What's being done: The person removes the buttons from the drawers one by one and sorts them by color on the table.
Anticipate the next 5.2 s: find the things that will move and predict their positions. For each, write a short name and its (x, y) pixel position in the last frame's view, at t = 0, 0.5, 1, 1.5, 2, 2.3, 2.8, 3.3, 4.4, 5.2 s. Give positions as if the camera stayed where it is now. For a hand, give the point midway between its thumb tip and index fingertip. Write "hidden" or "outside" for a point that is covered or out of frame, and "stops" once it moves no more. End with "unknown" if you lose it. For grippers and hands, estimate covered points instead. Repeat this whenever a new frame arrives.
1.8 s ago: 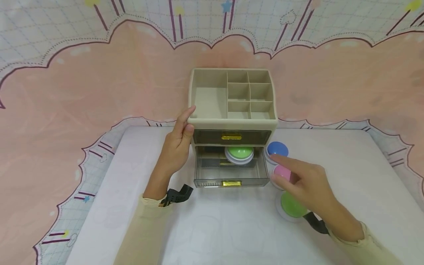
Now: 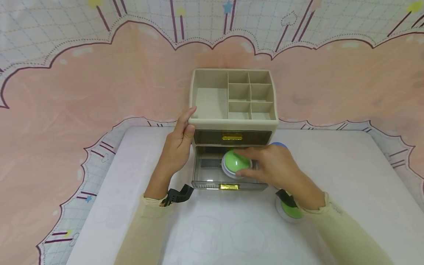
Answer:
green push button: (237, 163) (236, 164) (237, 164) (238, 163) (278, 163) (308, 173) (325, 194) (324, 202) (323, 206) hidden
right hand: (232, 165) (228, 166) (229, 165) (233, 165) (275, 165) (305, 173) (321, 194) (319, 201) (317, 204) (280, 189)

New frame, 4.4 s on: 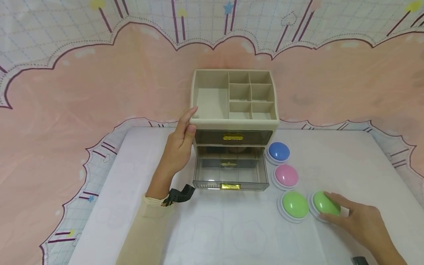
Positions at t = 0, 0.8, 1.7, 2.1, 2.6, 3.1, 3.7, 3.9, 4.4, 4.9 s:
clear drawer with gold handle: (231, 170) (231, 170) (231, 170) (230, 165) (231, 160) (231, 160) (231, 159) (231, 159) (230, 152) (230, 151)
right hand: (319, 204) (281, 189) (241, 183) (241, 174) (241, 164) (230, 171) (226, 168) (225, 165) (224, 154) (226, 163)

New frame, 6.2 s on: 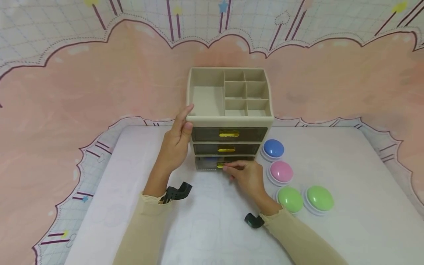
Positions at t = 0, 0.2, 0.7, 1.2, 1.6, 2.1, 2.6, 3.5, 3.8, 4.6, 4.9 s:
clear drawer with gold handle: (225, 164) (225, 167) (226, 174) stops
blue push button: hidden (211, 170) (211, 170) (211, 170) (211, 170) (211, 170) (212, 175) (212, 173) (214, 172) (267, 161) (290, 147)
right hand: (219, 167) (220, 173) (223, 189) (222, 200) (223, 200) (210, 176) (204, 175) (205, 174) (209, 173) (266, 160) (287, 145)

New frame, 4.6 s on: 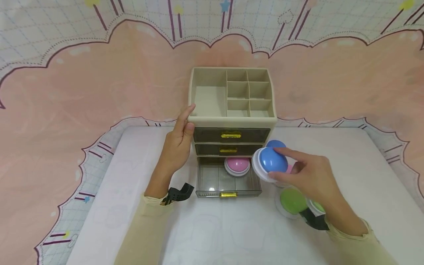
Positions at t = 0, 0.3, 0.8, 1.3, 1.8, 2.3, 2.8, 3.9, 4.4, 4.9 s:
blue push button: (270, 163) (293, 148) (304, 139) (302, 143) (299, 148) stops
right hand: (269, 162) (291, 146) (300, 137) (298, 140) (294, 145) (295, 147) (293, 145) (237, 172) (230, 171) (230, 174)

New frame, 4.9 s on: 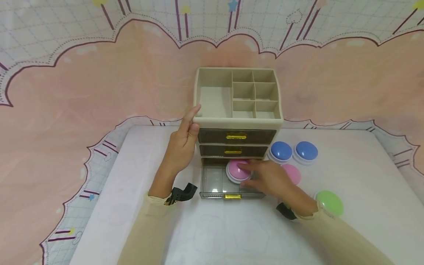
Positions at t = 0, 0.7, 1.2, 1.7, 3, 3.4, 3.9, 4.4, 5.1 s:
pink push button: (239, 171) (236, 176) (235, 176) (252, 174) (318, 173) (316, 174) stops
right hand: (235, 175) (228, 177) (228, 175) (247, 175) (313, 170) (311, 172) (310, 172) (303, 166) (247, 195)

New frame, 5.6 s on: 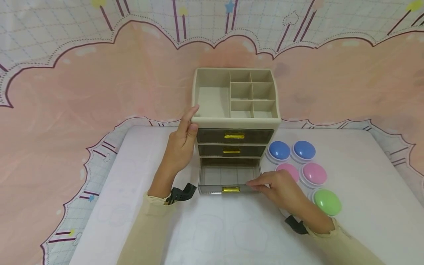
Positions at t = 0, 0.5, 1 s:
right hand: (246, 186) (243, 175) (229, 183)

